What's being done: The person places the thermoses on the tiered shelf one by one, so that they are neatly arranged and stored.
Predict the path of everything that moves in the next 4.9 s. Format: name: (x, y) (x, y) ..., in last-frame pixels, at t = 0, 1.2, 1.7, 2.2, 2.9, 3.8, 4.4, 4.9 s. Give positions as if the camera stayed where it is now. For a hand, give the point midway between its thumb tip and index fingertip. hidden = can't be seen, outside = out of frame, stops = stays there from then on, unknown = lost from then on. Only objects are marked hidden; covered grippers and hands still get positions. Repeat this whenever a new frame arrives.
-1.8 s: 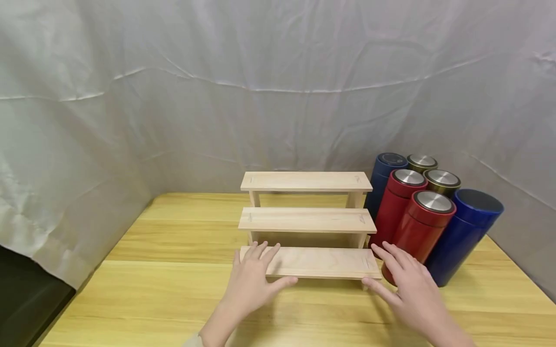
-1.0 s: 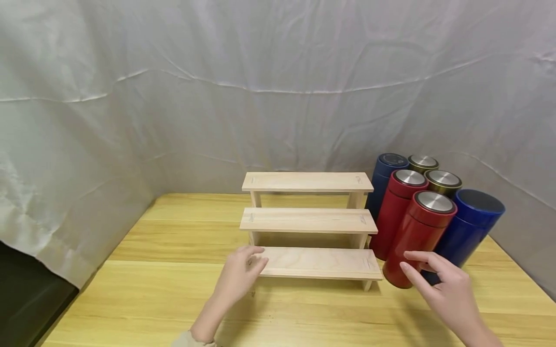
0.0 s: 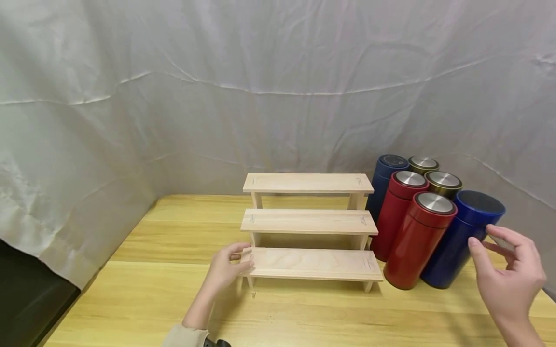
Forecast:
glossy blue thermos: (463, 239) (463, 239) (462, 238) (469, 245) (474, 253) (454, 249) (437, 241) (425, 236)
right hand: (484, 232) (470, 226) (467, 231) (476, 236) (481, 243) (459, 241) (443, 236) (431, 233)

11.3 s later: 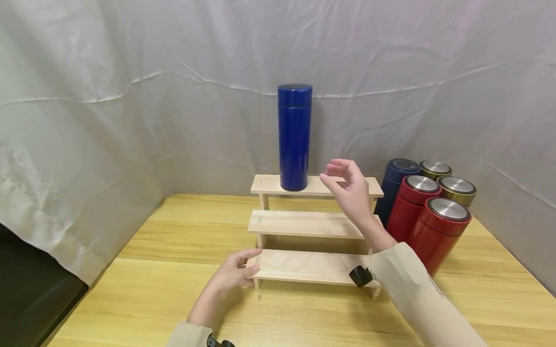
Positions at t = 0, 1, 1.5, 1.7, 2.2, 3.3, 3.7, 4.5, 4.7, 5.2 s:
right hand: (328, 169) (368, 216) (405, 224) (426, 221) (463, 210) (444, 229) (434, 241) (433, 243) (434, 242) (439, 238)

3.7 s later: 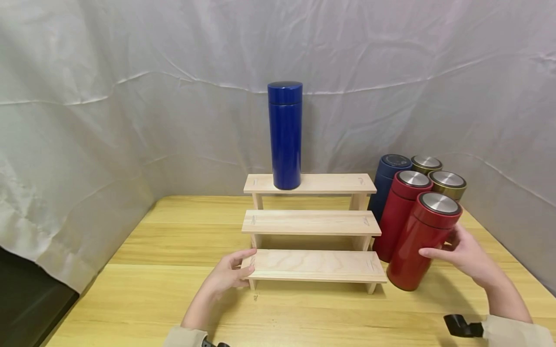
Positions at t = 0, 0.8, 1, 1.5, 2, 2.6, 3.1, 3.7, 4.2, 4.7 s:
glossy red thermos with steel top: (423, 241) (425, 241) (426, 241) (430, 237) (434, 232) (440, 225) (442, 215) (434, 199) (417, 181) (401, 161)
right hand: (427, 235) (426, 237) (427, 237) (432, 232) (438, 228) (443, 225) (444, 215) (441, 199) (422, 177) (406, 156)

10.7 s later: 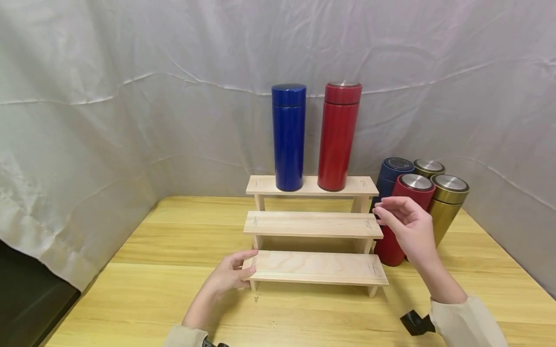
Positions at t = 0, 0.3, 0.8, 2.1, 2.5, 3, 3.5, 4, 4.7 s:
right hand: (380, 207) (388, 216) (410, 233) (469, 222) (459, 221) (448, 216) (444, 218) (443, 222) (455, 224)

